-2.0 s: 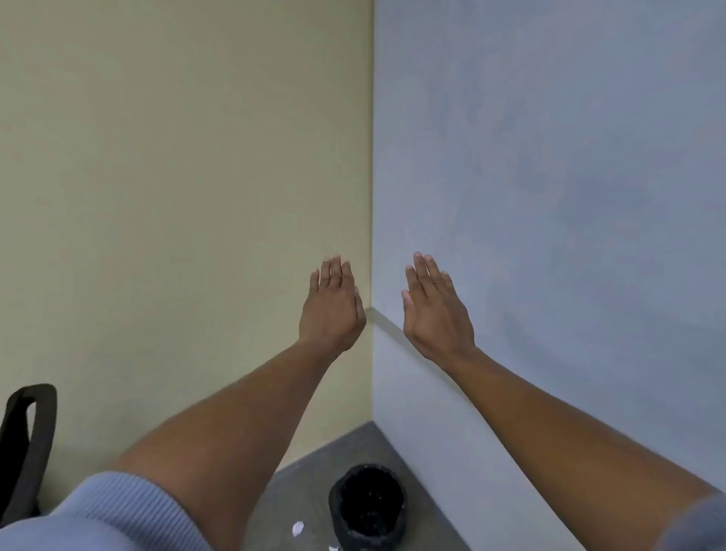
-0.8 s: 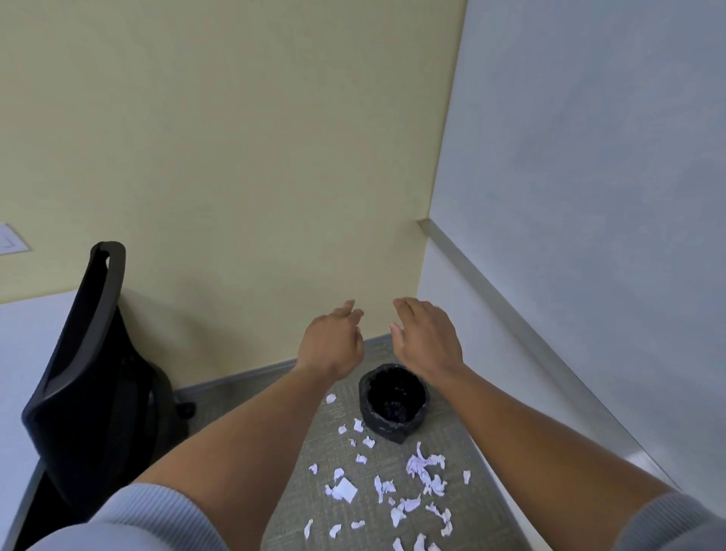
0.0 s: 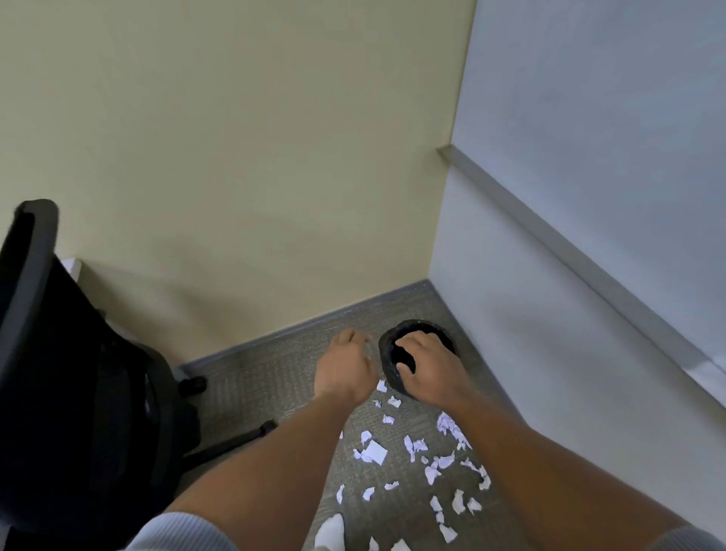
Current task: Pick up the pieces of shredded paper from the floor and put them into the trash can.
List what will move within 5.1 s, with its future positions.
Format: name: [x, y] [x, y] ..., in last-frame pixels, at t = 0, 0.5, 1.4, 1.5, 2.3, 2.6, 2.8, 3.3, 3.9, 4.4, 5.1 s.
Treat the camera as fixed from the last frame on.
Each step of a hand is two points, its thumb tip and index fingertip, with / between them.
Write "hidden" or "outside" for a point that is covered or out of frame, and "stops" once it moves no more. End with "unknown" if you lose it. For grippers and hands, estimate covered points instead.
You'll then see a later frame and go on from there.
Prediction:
small white paper scraps: [349, 364] [349, 364] [349, 364] [349, 364] [356, 369] [362, 379] [362, 380] [361, 368] [404, 365] hidden hidden
small white paper scraps: [381, 386] [381, 386] [381, 386] [381, 386] [386, 391] [395, 397] [394, 407] [369, 389] [410, 363] hidden hidden
crumpled white paper scraps: [388, 419] [388, 419] [388, 419] [388, 419] [388, 419] [388, 419] [388, 419] [388, 419] [388, 419] [388, 419] [376, 429]
left hand: [365, 355]/[370, 335] [357, 384]/[359, 370] [368, 390]/[364, 377] [368, 391]/[364, 379] [360, 374]/[357, 377] [364, 375]/[359, 376] [365, 376]/[357, 376] [361, 362]/[359, 360] [406, 361]/[405, 357] [380, 364]/[383, 363] [354, 448]/[345, 424]
right hand: [400, 361]/[398, 338] [378, 390]/[379, 372] [374, 401]/[376, 387] [373, 400]/[375, 385] [384, 401]/[383, 397] [391, 403]/[392, 396] [395, 409]/[394, 406] [369, 394]/[367, 388] [409, 367]/[424, 355] [387, 370]/[393, 360] [363, 427]/[379, 409]

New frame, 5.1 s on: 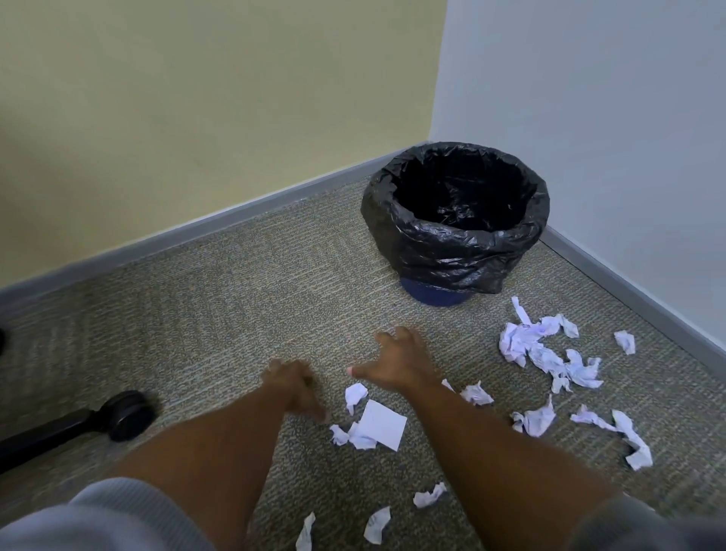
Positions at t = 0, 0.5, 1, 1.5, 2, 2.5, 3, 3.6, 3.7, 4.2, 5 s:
bunch of crumpled paper scraps: [352, 436] [358, 433] [365, 396] [361, 292] [414, 183] hidden hidden hidden hidden hidden hidden
crumpled white paper scraps: [376, 382] [361, 398] [388, 377] [384, 310] [432, 210] hidden hidden hidden hidden hidden hidden
square paper piece with scraps: [382, 425] [382, 425] [382, 425] [382, 425] [382, 425] [382, 425] [382, 425] [382, 425] [395, 441] [410, 476] [393, 476]
left hand: [332, 421]/[309, 378] [355, 462]/[352, 394] [364, 409]/[361, 413] [373, 297]/[367, 318] [423, 194]/[421, 217] [454, 196]/[460, 185] [398, 233]/[409, 224] [359, 485]/[327, 455] [348, 514]/[308, 441] outside/[374, 452] [345, 536]/[349, 503]
right hand: [349, 367]/[380, 331] [358, 402]/[357, 385] [384, 371]/[388, 370] [378, 312]/[377, 309] [431, 220]/[433, 204] [482, 222]/[493, 203] [420, 267]/[411, 241] [399, 444]/[383, 412] [406, 469]/[387, 425] [434, 512]/[404, 443] [404, 491]/[394, 468]

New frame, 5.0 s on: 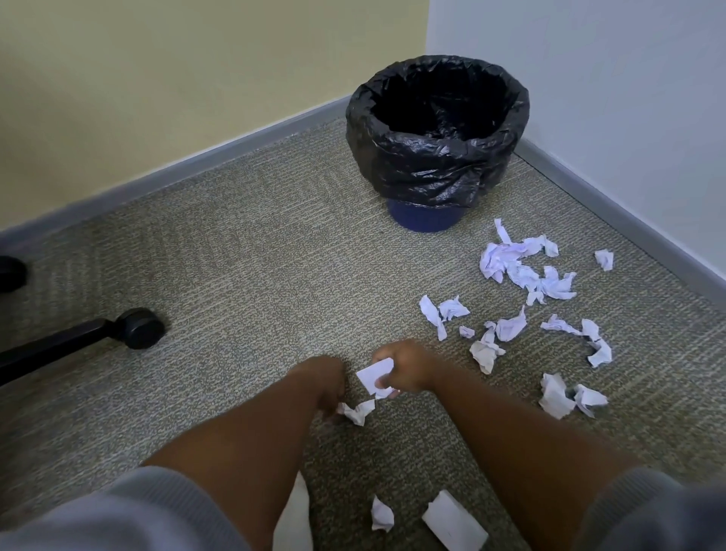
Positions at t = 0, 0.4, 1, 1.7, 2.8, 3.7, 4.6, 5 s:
square paper piece with scraps: [375, 377] [375, 393] [392, 368] [425, 143] hidden hidden hidden hidden
crumpled paper wad with scraps: [382, 515] [382, 515] [382, 515] [382, 515] [382, 515] [382, 515] [382, 518] [400, 488]
rectangular paper piece with scraps: [455, 523] [455, 523] [455, 523] [455, 523] [455, 523] [455, 523] [456, 539] [452, 518]
left hand: [330, 418]/[336, 395] [370, 428]/[362, 387] [392, 384]/[383, 380] [395, 148]/[404, 136] [379, 164]/[386, 159] [409, 492]/[413, 469] [387, 517]/[394, 510] [403, 493]/[405, 479]
right hand: [381, 383]/[375, 366] [390, 429]/[372, 392] [396, 384]/[390, 363] [415, 147]/[419, 135] [408, 162]/[402, 166] [457, 440]/[452, 444] [455, 525]/[432, 496] [454, 503]/[448, 494]

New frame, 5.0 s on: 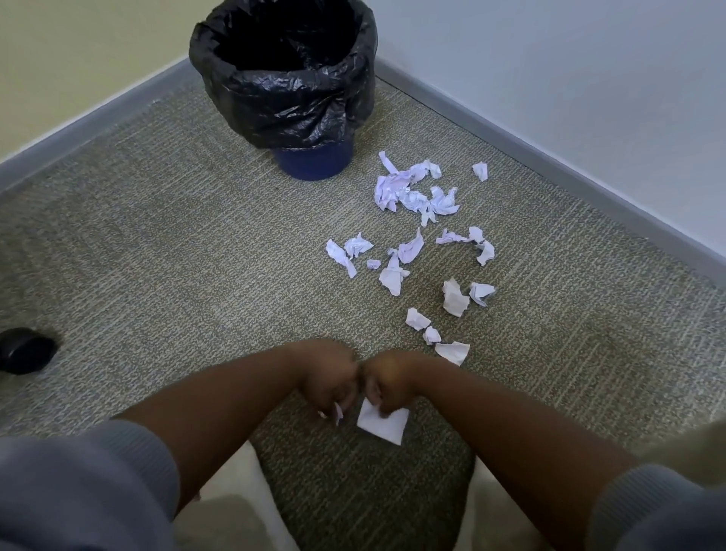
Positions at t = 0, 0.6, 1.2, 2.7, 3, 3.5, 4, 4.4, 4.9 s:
crumpled paper wad with scraps: [336, 414] [369, 264] hidden [272, 9] outside hidden hidden hidden hidden
rectangular paper piece with scraps: [383, 421] [442, 298] [413, 316] [314, 34] [294, 20] hidden hidden hidden hidden
small crumpled paper scrap: [357, 245] [357, 245] [357, 245] [357, 245] [357, 245] [357, 245] [357, 245] [357, 245] [326, 265]
left hand: [339, 416]/[340, 404] [373, 270]/[374, 260] [361, 283]/[355, 228] [294, 29]/[288, 14] [266, 16]/[270, 12] [281, 44]/[278, 27] [339, 134]/[345, 116] [354, 207]/[359, 197] [333, 273]/[325, 261]
right hand: [386, 410]/[380, 405] [450, 300]/[435, 283] [404, 335]/[409, 295] [309, 22]/[321, 22] outside [308, 17]/[312, 18] [341, 121]/[335, 120] [360, 191]/[362, 185] [377, 289]/[380, 242]

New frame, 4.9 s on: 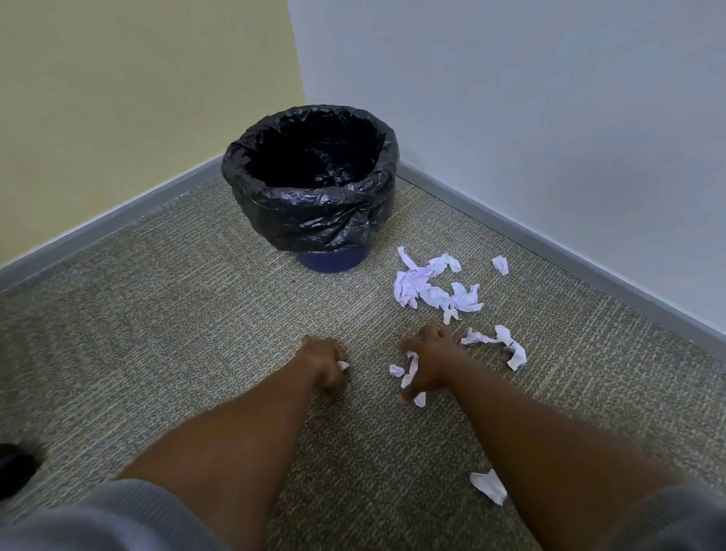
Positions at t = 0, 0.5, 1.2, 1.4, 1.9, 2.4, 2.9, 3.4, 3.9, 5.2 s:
small crumpled paper scrap: [343, 365] [394, 365] [385, 305] [376, 271] [318, 140] hidden hidden hidden hidden hidden
bunch of torn paper scraps: [413, 376] [414, 376] [421, 308] [414, 256] [365, 126] hidden hidden hidden hidden hidden
twisted paper strips: [500, 342] [500, 342] [500, 342] [500, 342] [500, 342] [500, 342] [500, 342] [500, 342] [497, 338] [467, 341]
crumpled off-white paper pieces: [494, 410] [494, 410] [494, 410] [494, 410] [494, 410] [494, 410] [494, 410] [494, 410] [494, 410] [431, 344]
left hand: [352, 379]/[342, 362] [392, 385]/[404, 359] [398, 310]/[400, 301] [391, 276]/[395, 262] [312, 140]/[319, 136] [303, 147]/[309, 145] [401, 190]/[412, 179] [472, 297]/[481, 302] [512, 384]/[504, 362] [435, 351]/[436, 344]
right hand: [401, 400]/[401, 342] [415, 380]/[415, 353] [412, 299]/[423, 294] [408, 253]/[417, 247] [361, 115]/[365, 116] [357, 151]/[365, 143] [422, 178]/[419, 162] [474, 274]/[472, 266] [498, 336]/[500, 327] [463, 330]/[462, 324]

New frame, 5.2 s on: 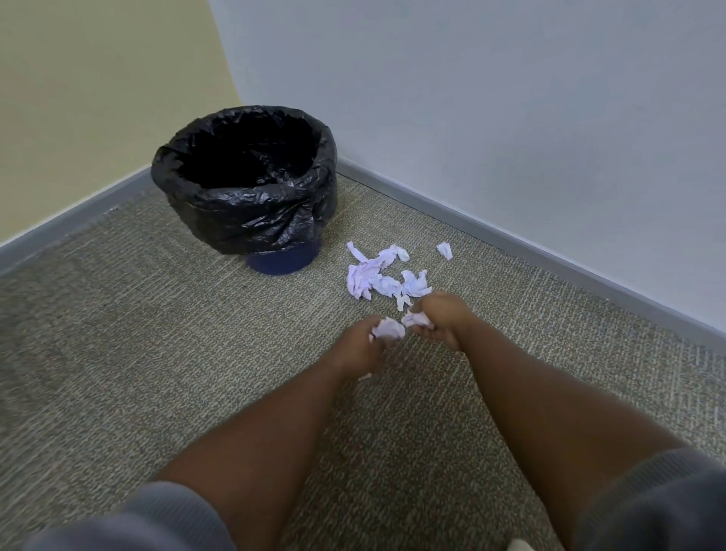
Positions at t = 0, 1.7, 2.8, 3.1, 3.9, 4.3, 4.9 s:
crumpled off-white paper pieces: [387, 331] [256, 176] hidden hidden hidden hidden hidden
large clump of shredded paper: [371, 275] [371, 275] [371, 275] [371, 275] [373, 267] [374, 240] [345, 138]
left hand: [390, 336]/[391, 329] [203, 139]/[215, 136] [373, 217]/[378, 204] [361, 257]/[371, 244] [363, 272]/[357, 264] [369, 246]/[365, 237] [340, 138]/[334, 141]
right hand: [414, 312]/[413, 307] [269, 143]/[269, 142] [396, 218]/[391, 214] [397, 256]/[391, 253] [387, 273]/[390, 270] [392, 245]/[388, 234] [372, 140]/[367, 129]

